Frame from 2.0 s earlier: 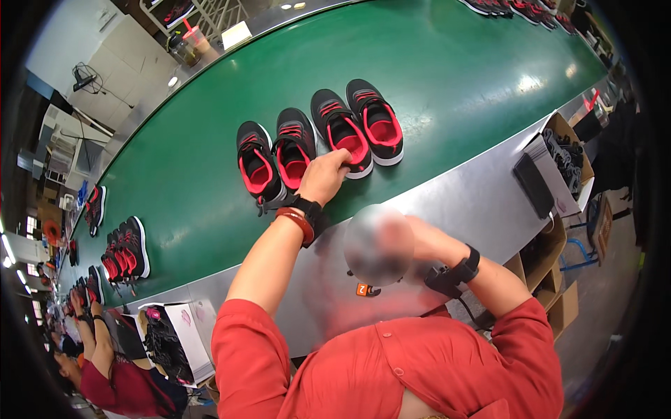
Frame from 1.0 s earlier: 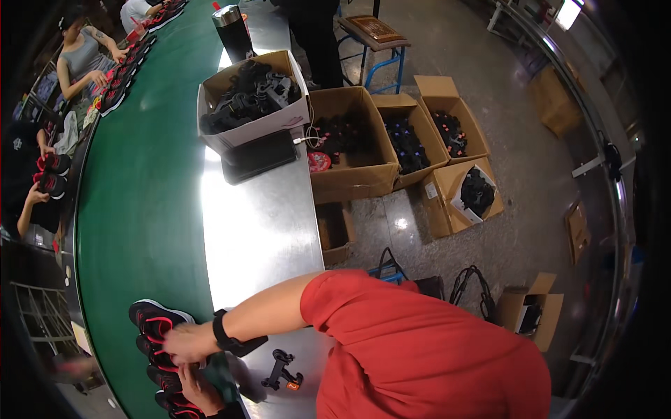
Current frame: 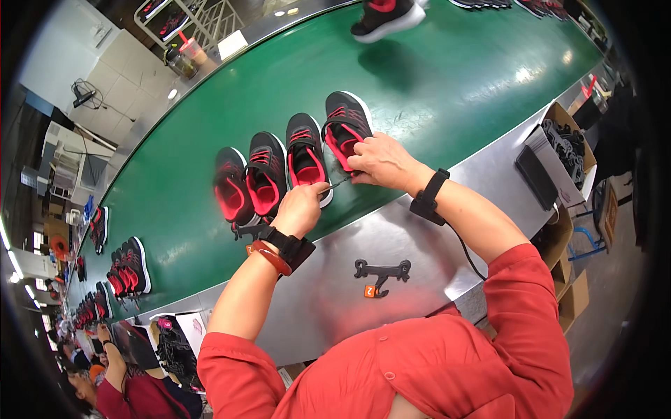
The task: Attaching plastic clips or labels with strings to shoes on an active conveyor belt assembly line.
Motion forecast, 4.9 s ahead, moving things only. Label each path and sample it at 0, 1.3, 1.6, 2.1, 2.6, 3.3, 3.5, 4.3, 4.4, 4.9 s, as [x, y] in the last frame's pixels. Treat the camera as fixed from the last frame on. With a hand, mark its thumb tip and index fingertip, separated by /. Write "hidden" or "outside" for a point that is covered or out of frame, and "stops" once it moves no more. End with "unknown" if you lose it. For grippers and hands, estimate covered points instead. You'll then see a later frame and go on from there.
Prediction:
black and red sneaker: [306, 159] [270, 154] [265, 168] stops
black and red sneaker: [347, 128] [297, 147] stops
black and red sneaker: hidden [362, 120] [362, 120] [362, 120] [347, 122] [331, 132] [325, 140] [299, 150] [297, 152] [290, 157]
black and red sneaker: hidden [400, 89] [396, 82] [395, 122] [391, 132] [391, 132] [391, 132] [348, 130] [343, 135] [334, 140]
black plastic shoe hanger with orange tag: [335, 185] [308, 191] [291, 209] stops
black plastic shoe hanger with orange tag: [382, 273] [382, 273] [382, 273] [382, 273] [381, 271] [358, 213] [343, 199] [338, 183] [336, 185] [327, 190]
left hand: [320, 195]/[326, 186] [299, 208]/[308, 190] [292, 213]/[304, 192] [329, 182]/[341, 156] [352, 172]/[356, 166] [330, 183]/[336, 173] [333, 193]/[345, 170] [316, 195]/[324, 187] [313, 196]/[321, 189] [303, 202]/[313, 194]
right hand: [358, 182]/[358, 170] [346, 147]/[330, 139] [392, 131]/[395, 109] [401, 155]/[390, 140] [392, 276]/[395, 266] [365, 211]/[354, 202] [356, 189]/[347, 187] [362, 185]/[366, 169] [358, 186]/[362, 170] [346, 189]/[349, 175]

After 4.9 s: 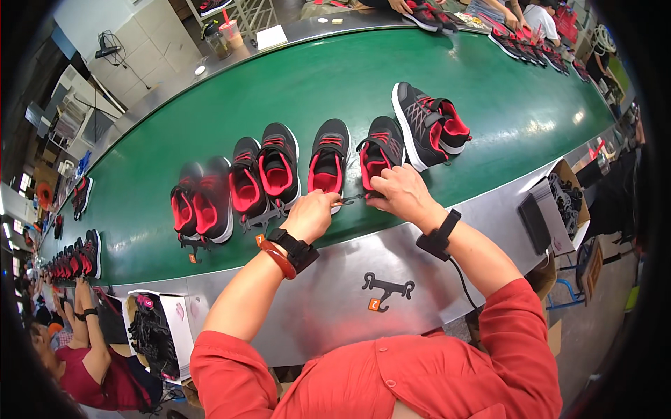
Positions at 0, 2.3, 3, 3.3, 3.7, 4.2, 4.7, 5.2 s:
black and red sneaker: [328, 159] [209, 214] stops
black and red sneaker: [382, 152] [290, 174] stops
black and red sneaker: [419, 126] [419, 126] [303, 180] [335, 152] [336, 152] [330, 153] [350, 162] [334, 169]
black plastic shoe hanger with orange tag: [351, 199] hidden [265, 230] stops
black plastic shoe hanger with orange tag: [387, 287] [387, 287] [387, 287] [387, 287] [384, 296] [387, 294] [393, 231] [362, 233]
left hand: [327, 206]/[337, 200] [317, 208]/[311, 183] [316, 220]/[321, 198] [357, 188]/[366, 170] [332, 188]/[344, 163] [327, 205]/[335, 193] [350, 217]/[356, 210] [347, 213]/[350, 206]
right hand: [373, 202]/[379, 189] outside outside [397, 293]/[398, 279] [392, 302]/[392, 286] [399, 302]/[399, 290] [399, 244]/[390, 230] [376, 232]/[366, 226]

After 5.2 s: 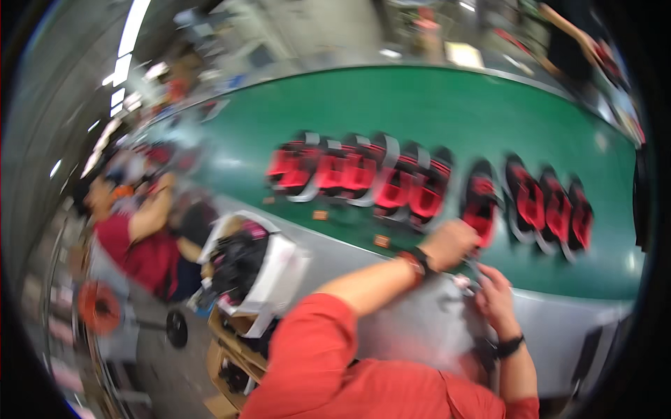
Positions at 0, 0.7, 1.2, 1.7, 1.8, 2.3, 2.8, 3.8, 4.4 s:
black and red sneaker: [479, 204] [450, 201] [442, 203] [445, 199] [448, 197] [415, 205] stops
black and red sneaker: [523, 199] [503, 195] [488, 203] [484, 202] [461, 199] [392, 185] stops
black plastic shoe hanger with orange tag: [472, 272] [464, 243] [449, 242] [453, 246] [446, 242] [402, 244] stops
bunch of black plastic shoe hangers: hidden hidden hidden hidden hidden hidden [612, 325] [469, 308] [477, 330]
left hand: [468, 249]/[474, 243] [450, 240]/[457, 237] [432, 241]/[439, 241] [429, 243]/[440, 235] [423, 247]/[438, 238] [374, 231]/[395, 221] [365, 222]/[399, 202] [467, 322]/[472, 311] [467, 341]/[466, 342]
right hand: [481, 279]/[476, 268] [511, 239]/[511, 218] [473, 252]/[488, 237] [465, 245]/[475, 233] [456, 249]/[461, 233] [569, 269]/[580, 251] unknown

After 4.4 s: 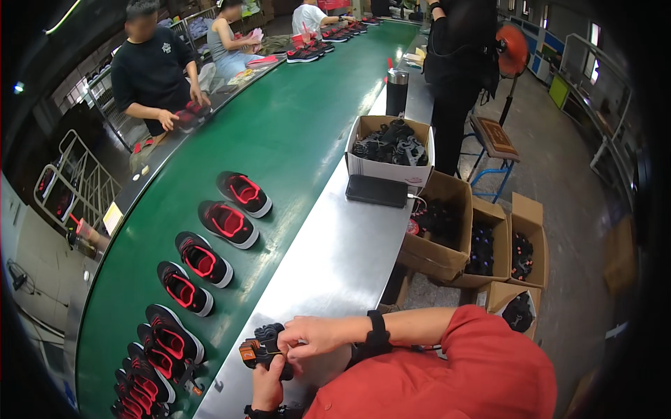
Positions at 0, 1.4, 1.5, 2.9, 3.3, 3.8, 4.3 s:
black and red sneaker: [185, 288] [185, 288] [185, 288] [151, 324] [153, 329] [155, 343] [155, 345]
black and red sneaker: [203, 259] [203, 259] [203, 259] [203, 259] [203, 259] [165, 309] [155, 319]
bunch of black plastic shoe hangers: [266, 349] [300, 318] [295, 317] [299, 346] stops
black plastic shoe hanger with orange tag: hidden hidden hidden [200, 338] [192, 351] [178, 353] [177, 352]
left hand: [280, 356]/[287, 354] [305, 340]/[280, 321] [303, 341]/[277, 321] [204, 341]/[201, 336] [207, 339]/[200, 327] [197, 354]/[196, 344] [192, 360]/[193, 351]
right hand: [291, 350]/[289, 350] [297, 338]/[279, 319] [291, 334]/[276, 317] [219, 334]/[224, 336] [211, 335]/[218, 339] [206, 317]/[198, 307] [199, 331]/[191, 319]

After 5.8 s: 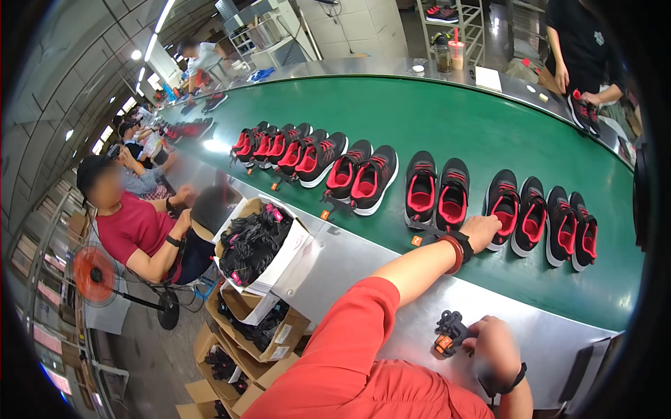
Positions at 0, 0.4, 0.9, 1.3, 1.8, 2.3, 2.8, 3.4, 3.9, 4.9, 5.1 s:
black and red sneaker: [501, 207] [485, 199] [481, 198] [487, 209] [476, 210] [470, 204] [451, 199] stops
black and red sneaker: [529, 216] [529, 216] [529, 216] [529, 216] [522, 215] [519, 215] [488, 212] stops
black and red sneaker: [560, 225] [560, 225] [560, 225] [560, 225] [560, 225] [560, 225] [560, 225] [547, 217] [538, 216] [514, 219] [512, 219]
black and red sneaker: [583, 230] [583, 230] [583, 230] [583, 230] [583, 230] [583, 230] [583, 230] [583, 230] [583, 230] [552, 237] [549, 232]
black plastic shoe hanger with orange tag: hidden [496, 287] [477, 274] [479, 268] [482, 244] [475, 241] [458, 241] [438, 240] stops
black plastic shoe hanger with orange tag: hidden hidden hidden hidden hidden hidden hidden [532, 289] [520, 280] [516, 256] [515, 256]
left hand: [492, 233]/[497, 229] [475, 248]/[480, 245] [470, 248]/[476, 244] [470, 259]/[486, 250] [466, 245]/[473, 241] [458, 241]/[470, 238] [494, 238]/[510, 231] [520, 252]/[525, 245] [514, 255]/[519, 250] [499, 256]/[507, 251] [498, 256]/[506, 252]
right hand: [468, 344]/[474, 332] [498, 299]/[496, 293] [483, 281]/[480, 270] [497, 262]/[490, 256] [503, 252]/[512, 240] [491, 247]/[497, 234] [461, 342]/[473, 325] [526, 295]/[525, 290] [522, 285]/[519, 278] [529, 265]/[539, 258] [527, 263]/[535, 257]

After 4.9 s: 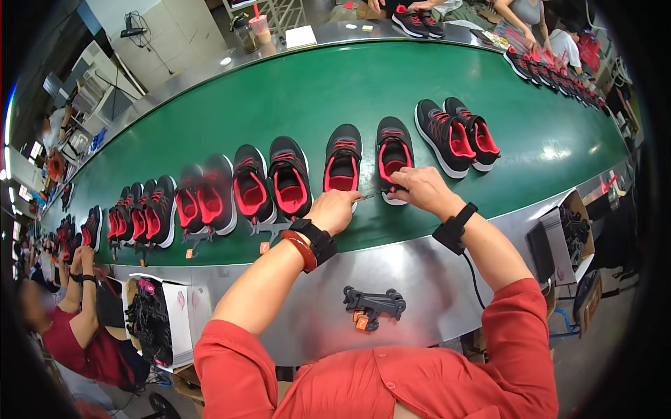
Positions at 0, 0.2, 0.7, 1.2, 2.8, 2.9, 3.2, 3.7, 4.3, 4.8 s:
black and red sneaker: [342, 162] [340, 163] [336, 163] [310, 172] stops
black and red sneaker: [394, 157] [389, 154] [383, 149] [347, 171] stops
black plastic shoe hanger with orange tag: [368, 196] [367, 196] [361, 198] [329, 216] [329, 216] [329, 216] [329, 216] [329, 216] hidden hidden
left hand: [349, 205]/[358, 195] [348, 206]/[356, 196] [341, 209]/[349, 200] [320, 234]/[337, 201] [316, 315]/[308, 295] [316, 316]/[308, 295] [318, 319]/[310, 297] [318, 325]/[314, 305] [317, 343]/[313, 323] [361, 321]/[356, 297]
right hand: [392, 195]/[399, 182] [388, 194]/[393, 184] [379, 196]/[381, 188] [388, 226]/[388, 197] [434, 262]/[438, 246] [434, 263]/[438, 247] [436, 264]/[440, 248] [441, 271]/[444, 248] [446, 292]/[447, 272] [470, 265]/[472, 244]

